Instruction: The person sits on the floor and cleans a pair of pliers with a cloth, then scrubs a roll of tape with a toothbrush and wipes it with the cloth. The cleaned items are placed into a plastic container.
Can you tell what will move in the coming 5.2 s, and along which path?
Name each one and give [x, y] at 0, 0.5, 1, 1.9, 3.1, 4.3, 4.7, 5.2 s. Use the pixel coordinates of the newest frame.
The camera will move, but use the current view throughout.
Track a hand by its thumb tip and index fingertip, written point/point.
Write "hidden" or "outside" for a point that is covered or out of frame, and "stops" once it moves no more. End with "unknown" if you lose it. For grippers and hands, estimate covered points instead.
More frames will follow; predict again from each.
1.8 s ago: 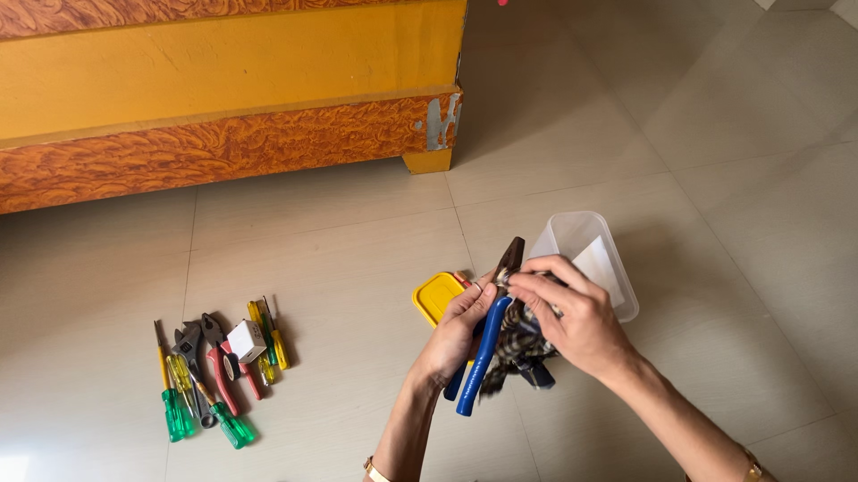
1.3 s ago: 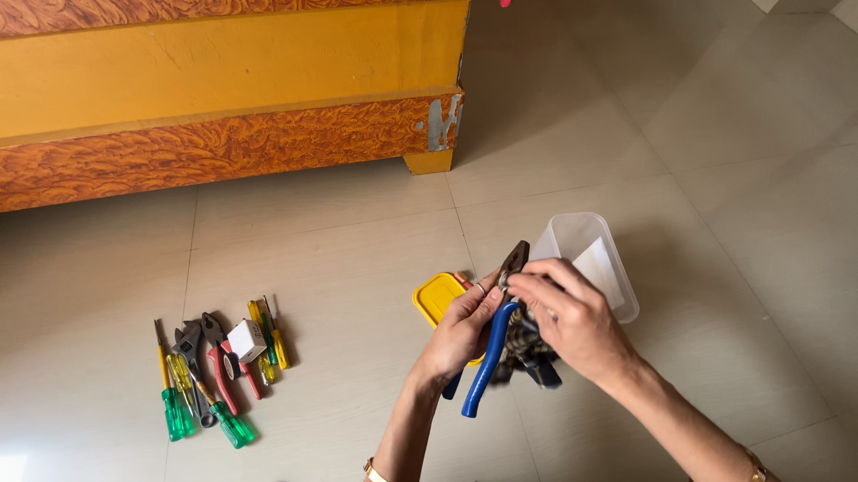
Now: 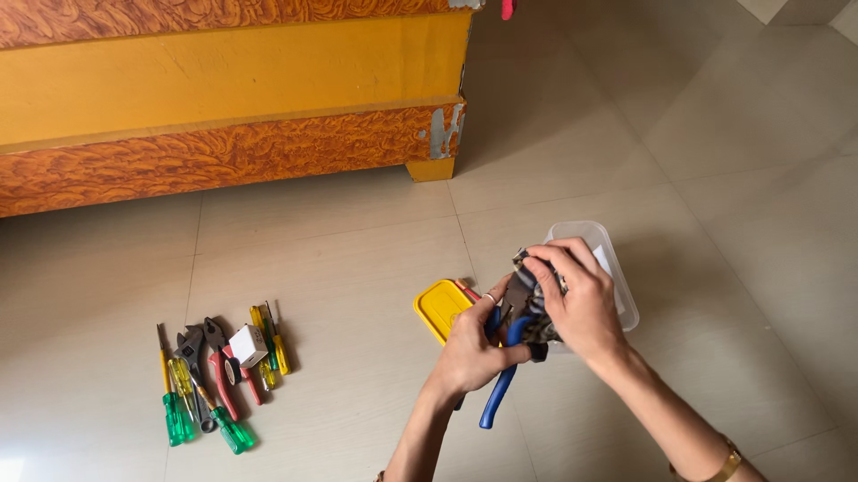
blue-handled pliers: [509, 335] [513, 334] [455, 319] [317, 326] [275, 318] stops
dark checked cloth: [543, 311] [550, 295] [568, 419] [594, 418] stops
black tape roll with printed label: hidden hidden hidden hidden hidden [557, 295] [564, 286] [571, 276]
clear plastic container: [590, 273] [590, 273] [590, 273] [590, 273] [590, 273] [566, 307] [578, 312] [580, 301]
left hand: [527, 353]/[512, 271] [522, 348]/[529, 286] [465, 319]/[446, 275] [324, 355]/[308, 330] [342, 320]/[328, 304] [565, 322]/[540, 276] [580, 326]/[562, 279] [579, 319]/[555, 273]
right hand: [530, 262]/[532, 251] [544, 247]/[550, 245] [535, 366]/[531, 344] [340, 340]/[332, 348] [359, 325]/[352, 299] [564, 289]/[566, 259] [555, 291]/[570, 276] [569, 291]/[570, 278]

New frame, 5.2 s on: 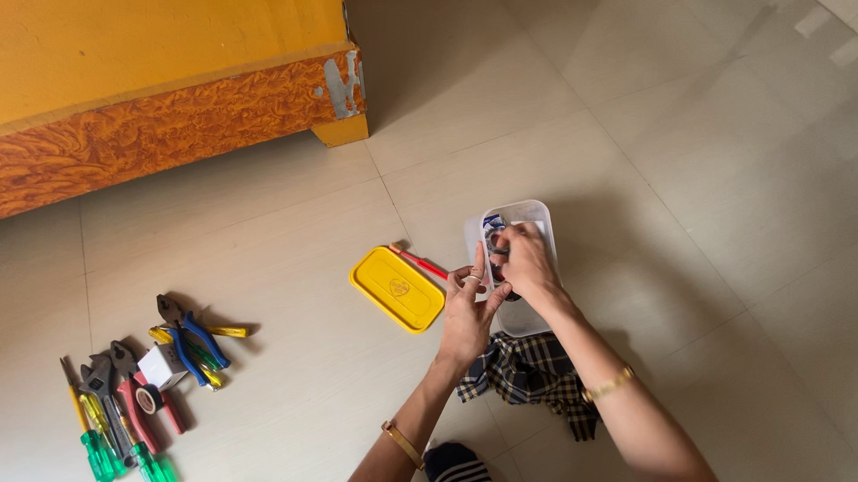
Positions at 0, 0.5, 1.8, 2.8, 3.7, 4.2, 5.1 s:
black tape roll with printed label: [497, 245] [464, 255] [329, 290] [361, 266] [285, 319] [218, 349] [265, 310]
red toothbrush: [422, 264] [422, 264] [421, 261] [395, 269] [258, 177] [285, 360] [295, 345]
clear plastic container: [515, 265] [524, 241] stops
left hand: [508, 290]/[480, 244] [445, 242]/[454, 231] [316, 295]/[335, 280] [345, 269]/[370, 253] [233, 252]/[264, 239] [123, 291]/[240, 236] [209, 263]/[282, 260]
right hand: [501, 258]/[500, 243] [462, 278]/[475, 262] [436, 285]/[435, 275] [424, 294]/[412, 265] [322, 231]/[316, 188] [318, 393]/[307, 355] [323, 376]/[315, 342]

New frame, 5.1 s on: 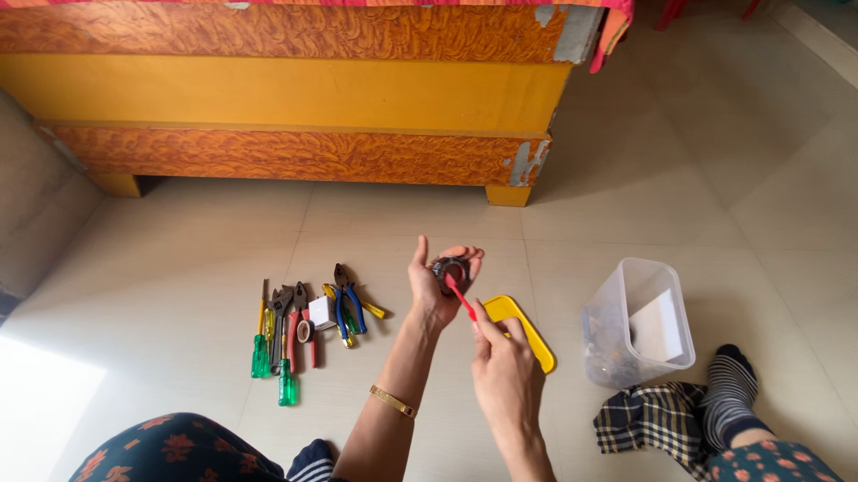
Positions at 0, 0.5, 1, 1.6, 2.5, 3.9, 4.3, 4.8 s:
black tape roll with printed label: [452, 273] [468, 286] [470, 291] [475, 283] [465, 245] [452, 235] [457, 240] [477, 246]
red toothbrush: [464, 301] [481, 312] [487, 315] [485, 310] [474, 268] [463, 257] [470, 258] [495, 268]
left hand: [416, 237]/[462, 249] [451, 256]/[487, 254] [453, 275]/[480, 264] [459, 255]/[478, 263] [437, 233]/[470, 227] [420, 225]/[457, 214] [428, 231]/[462, 222] [453, 234]/[483, 229]
right hand: [477, 328]/[475, 305] [499, 348]/[497, 319] [501, 346]/[503, 324] [497, 339]/[491, 311] [487, 295]/[482, 264] [480, 290]/[472, 260] [484, 289]/[476, 256] [511, 304]/[506, 269]

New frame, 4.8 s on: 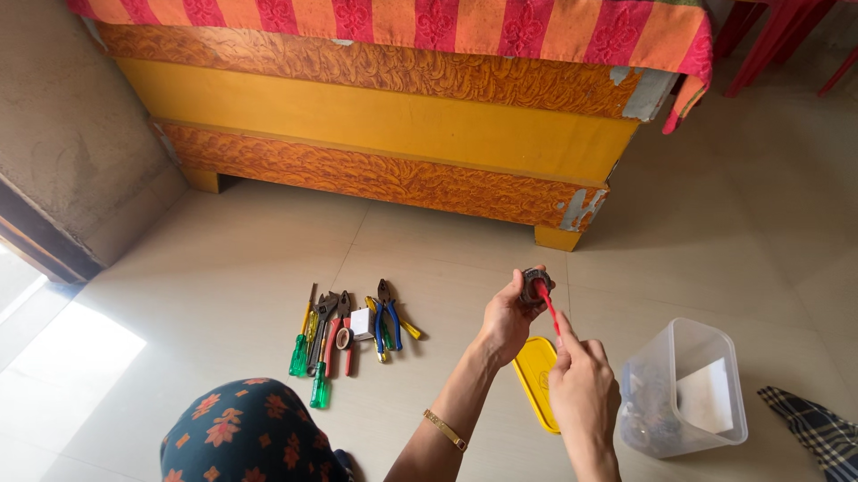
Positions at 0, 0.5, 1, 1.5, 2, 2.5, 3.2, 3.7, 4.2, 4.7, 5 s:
black tape roll with printed label: [535, 285] [526, 287] [552, 271] [574, 255] [591, 267] [554, 268] [560, 256] [501, 259] [486, 248] [501, 235] [516, 237]
red toothbrush: [551, 309] [537, 311] [563, 295] [593, 274] [603, 290] [576, 289] [573, 282] [519, 274] [504, 261] [524, 245] [544, 262]
left hand: [513, 270]/[542, 270] [508, 271]/[532, 279] [536, 253]/[553, 262] [560, 245]/[572, 239] [577, 254]/[591, 254] [536, 256]/[553, 256] [557, 235]/[566, 232] [486, 237]/[502, 247] [463, 235]/[486, 243] [480, 212]/[511, 235] [496, 213]/[520, 236]
right hand: [563, 348]/[562, 312] [551, 339]/[547, 311] [572, 320]/[572, 295] [606, 300]/[602, 277] [616, 316]/[612, 290] [592, 316]/[587, 290] [584, 310]/[584, 278] [533, 292]/[528, 271] [521, 279]/[514, 260] [544, 262]/[523, 239] [568, 292]/[552, 259]

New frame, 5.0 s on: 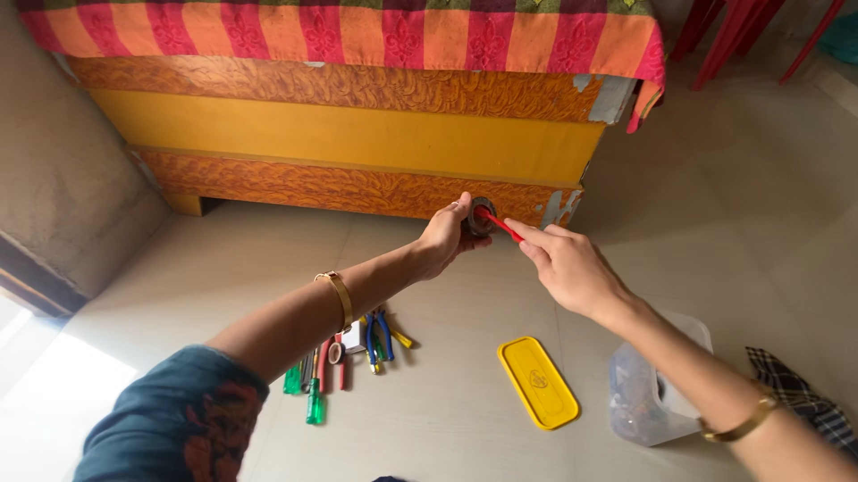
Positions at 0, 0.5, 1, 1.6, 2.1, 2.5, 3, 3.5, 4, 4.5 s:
black tape roll with printed label: [480, 217] [473, 209] [454, 222] [480, 250] [475, 255] [472, 257] [468, 262] [473, 264] [479, 266] [479, 269]
red toothbrush: [504, 228] [492, 228] [474, 232] [496, 261] [489, 272] [486, 278] [485, 268] [490, 275] [511, 270] [505, 273]
left hand: [461, 196]/[484, 217] [454, 189]/[475, 203] [437, 203]/[463, 221] [459, 233]/[487, 246] [455, 240]/[484, 248] [452, 245]/[479, 247] [450, 249]/[478, 252] [461, 264]/[472, 250] [473, 279]/[480, 254] [473, 279]/[481, 253]
right hand: [526, 250]/[511, 225] [514, 249]/[497, 221] [488, 244]/[488, 246] [506, 271]/[511, 287] [498, 279]/[506, 292] [495, 289]/[499, 301] [489, 276]/[498, 270] [500, 287]/[503, 284] [519, 282]/[523, 283] [516, 283]/[519, 282]

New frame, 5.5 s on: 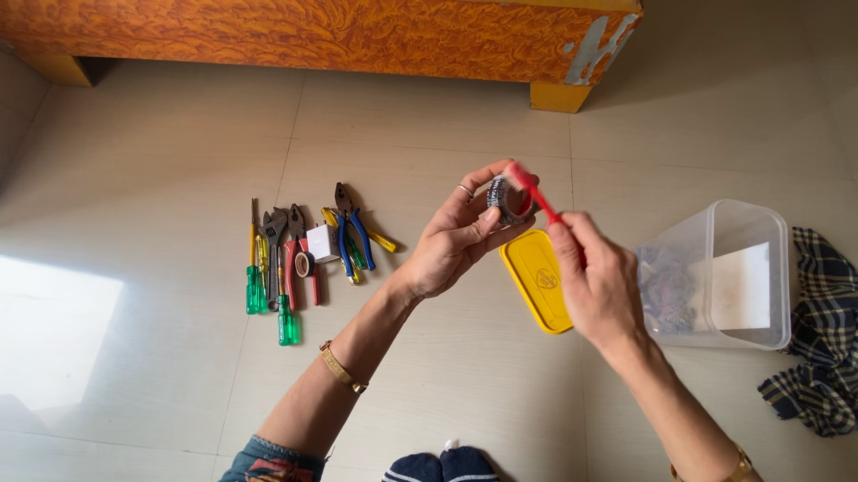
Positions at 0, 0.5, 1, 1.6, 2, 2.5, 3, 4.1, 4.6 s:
black tape roll with printed label: [511, 198] [510, 192] [506, 187] [505, 186] [495, 181] [502, 190] [505, 197] [489, 220] [490, 221]
red toothbrush: [542, 201] [548, 196] [524, 217] [536, 212] [529, 231] [555, 213] [546, 222] stops
left hand: [496, 207]/[510, 162] [495, 207]/[508, 161] [489, 202]/[501, 156] [485, 196]/[498, 153] [468, 191]/[487, 152] [471, 193]/[493, 156] [465, 185]/[507, 173] [468, 187]/[511, 194] [464, 188]/[514, 201]
right hand: [557, 231]/[555, 235] [562, 228]/[556, 238] [548, 237]/[540, 242] [554, 242]/[548, 243] [552, 248]/[551, 236] [563, 239]/[564, 232] [560, 245]/[562, 234] stops

